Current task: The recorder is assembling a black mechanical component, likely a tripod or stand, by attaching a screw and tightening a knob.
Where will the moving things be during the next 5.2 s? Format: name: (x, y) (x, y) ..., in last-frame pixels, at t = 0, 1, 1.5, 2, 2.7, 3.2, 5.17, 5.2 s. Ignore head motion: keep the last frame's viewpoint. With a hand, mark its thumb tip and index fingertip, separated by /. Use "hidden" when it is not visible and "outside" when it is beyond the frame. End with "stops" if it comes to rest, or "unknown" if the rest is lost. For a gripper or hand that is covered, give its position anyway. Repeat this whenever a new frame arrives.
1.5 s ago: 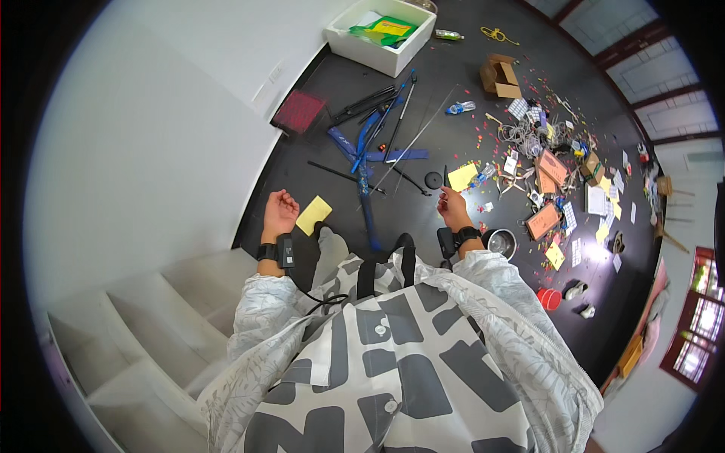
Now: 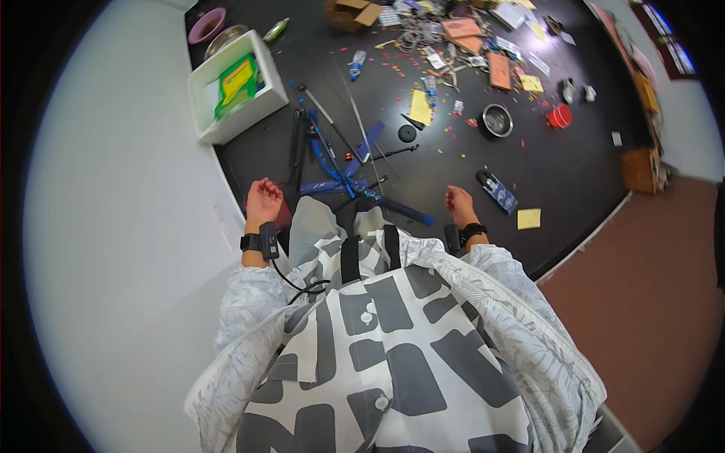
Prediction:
left hand: (264, 180)/(265, 181) (266, 95)/(267, 96) (269, 100)/(271, 101) (281, 104)/(282, 105) (276, 84)/(278, 86) (228, 90)/(231, 90) (286, 119)/(287, 121) (288, 121)/(290, 122)
right hand: (450, 187)/(447, 186) (396, 180)/(393, 178) (384, 209)/(381, 206) (388, 214)/(385, 211) (419, 149)/(415, 146) (379, 92)/(375, 90) (329, 152)/(326, 151) (327, 151)/(325, 151)

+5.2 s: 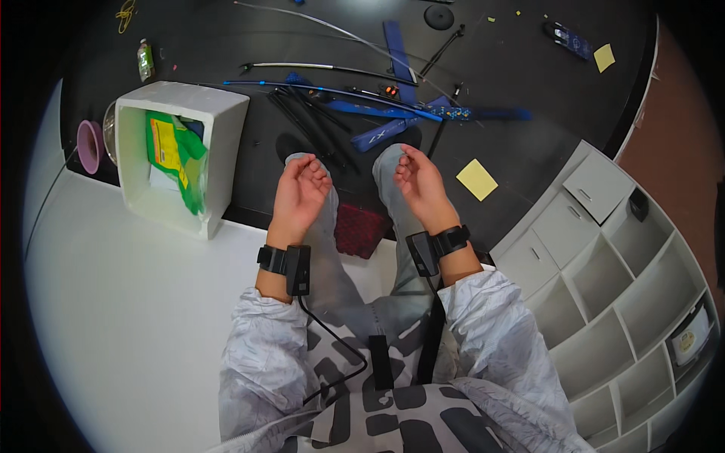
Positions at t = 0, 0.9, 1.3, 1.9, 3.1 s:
left hand: (305, 159)/(310, 159) (308, 90)/(313, 90) (303, 98)/(307, 97) (290, 119)/(295, 120) (285, 111)/(289, 113)
right hand: (410, 150)/(404, 149) (399, 86)/(392, 83) (386, 89)/(380, 85) (346, 90)/(341, 86) (350, 84)/(344, 82)

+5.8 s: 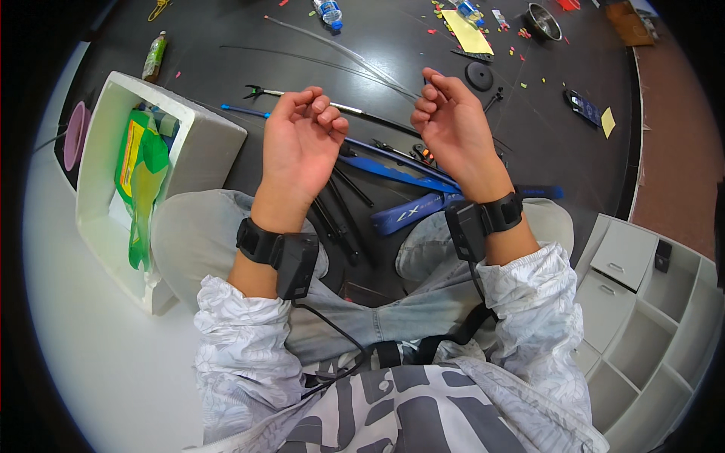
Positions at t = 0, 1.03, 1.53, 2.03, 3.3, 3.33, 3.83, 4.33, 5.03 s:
black metal tube: (347, 217) (347, 217) (347, 217) (347, 217) (349, 176) (341, 176) (326, 141) (348, 109) (374, 105)
left hand: (308, 91)/(315, 94) (263, 84)/(267, 82) (211, 105)/(220, 101) (155, 162)/(162, 162) (123, 195)/(130, 187) (122, 197)/(129, 188) (124, 193)/(129, 189) (154, 161)/(162, 157) (149, 150)/(157, 146)

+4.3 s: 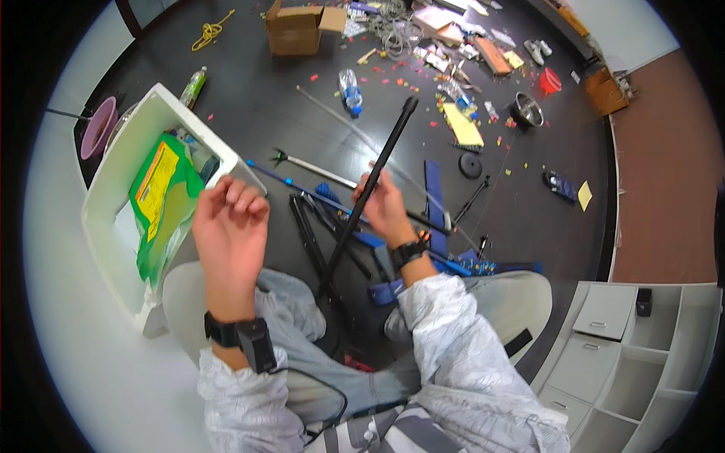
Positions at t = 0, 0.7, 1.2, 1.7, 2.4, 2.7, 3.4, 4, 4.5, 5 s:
folded black tripod: (314, 243) (314, 243) (314, 243) (315, 252) (295, 196) (320, 141) (398, 175) (420, 148) (432, 152) (404, 160)
black metal tube: (369, 187) (386, 185) (389, 232) (379, 229) stops
left hand: (222, 182)/(229, 182) (226, 171)/(234, 170) (197, 188)/(203, 185) (189, 197)/(198, 193) (200, 192)/(206, 190) (207, 174)/(205, 165) (408, 131)/(417, 117) (400, 127)/(409, 124) (420, 153)/(418, 140) (398, 151)/(391, 122)
right hand: (388, 169)/(375, 165) (379, 184)/(379, 169) (381, 227)/(378, 214) (320, 281)/(330, 269) (317, 229)/(320, 212) (362, 147)/(354, 133) (408, 177)/(399, 175) (443, 153)/(449, 101) (454, 134)/(441, 101) (442, 120)/(429, 79)

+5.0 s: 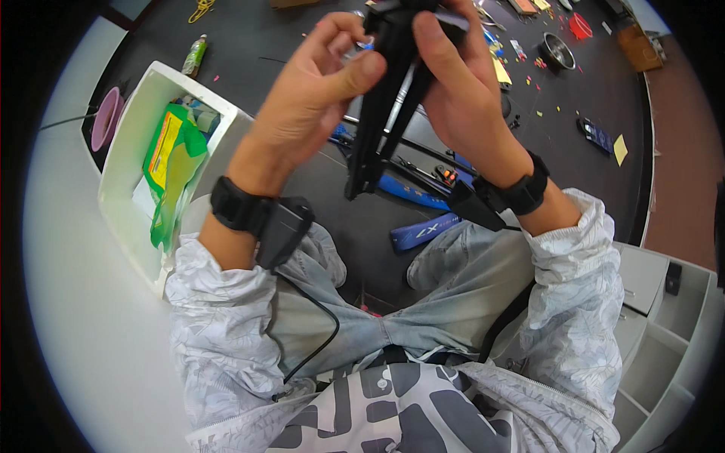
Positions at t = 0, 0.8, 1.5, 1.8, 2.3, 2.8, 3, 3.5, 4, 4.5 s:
folded black tripod: (397, 79) (179, 138) (130, 184) (140, 185) (268, 76) (403, 69) (417, 90) (474, 73) (400, 52) (379, 57)
thin blue telescopic pole: (402, 171) (402, 171) (402, 171) (402, 171) (402, 171) (402, 171) (491, 212) (444, 191) (396, 179) (396, 179)
blue patterned rod sleeve: (436, 203) (436, 203) (436, 203) (436, 203) (436, 203) (436, 203) (436, 203) (436, 203) (460, 240) (458, 232)
left hand: (376, 63)/(373, 37) (143, 109)/(201, 68) (112, 146)/(119, 133) (117, 138)/(132, 116) (294, 11)/(309, 7) (533, 46)/(515, 45) (581, 93)/(560, 89) (587, 93)/(571, 91) (527, 31)/(521, 41) (511, 17)/(505, 28)
right hand: (426, 20)/outside (384, 88)/(377, 75) (278, 210)/(272, 205) (269, 216)/(267, 211) (386, 165)/(391, 160) (446, 191)/(452, 184) (466, 202)/(472, 193) (466, 233)/(475, 221) (476, 224)/(479, 211) (469, 201)/(470, 193)

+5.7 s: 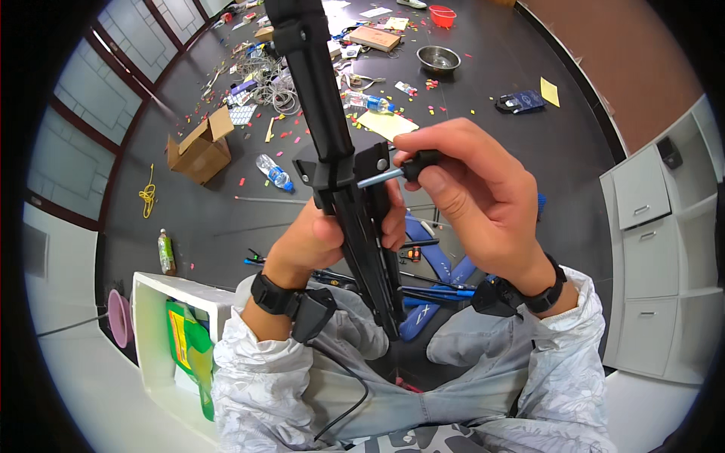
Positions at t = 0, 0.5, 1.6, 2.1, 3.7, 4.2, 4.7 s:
folded black tripod: (351, 215) (396, 197) (420, 196) (423, 209) (306, 202) hidden hidden
screw with black knob: (408, 170) (458, 174) (480, 175) (471, 188) hidden hidden hidden
blue patterned rod sleeve: (436, 294) (436, 294) (436, 294) (436, 294) (436, 294) (482, 261) (489, 250)
left hand: (301, 228)/(403, 197) (386, 215)/(431, 181) (447, 204)/(444, 194) (459, 214)/(451, 195) (281, 175)/(296, 146) unknown
right hand: (434, 172)/(412, 137) (470, 183)/(453, 155) (488, 184)/(475, 152) (475, 200)/(481, 172) (496, 231)/(495, 229) (501, 266)/(503, 259) (500, 255)/(502, 254)

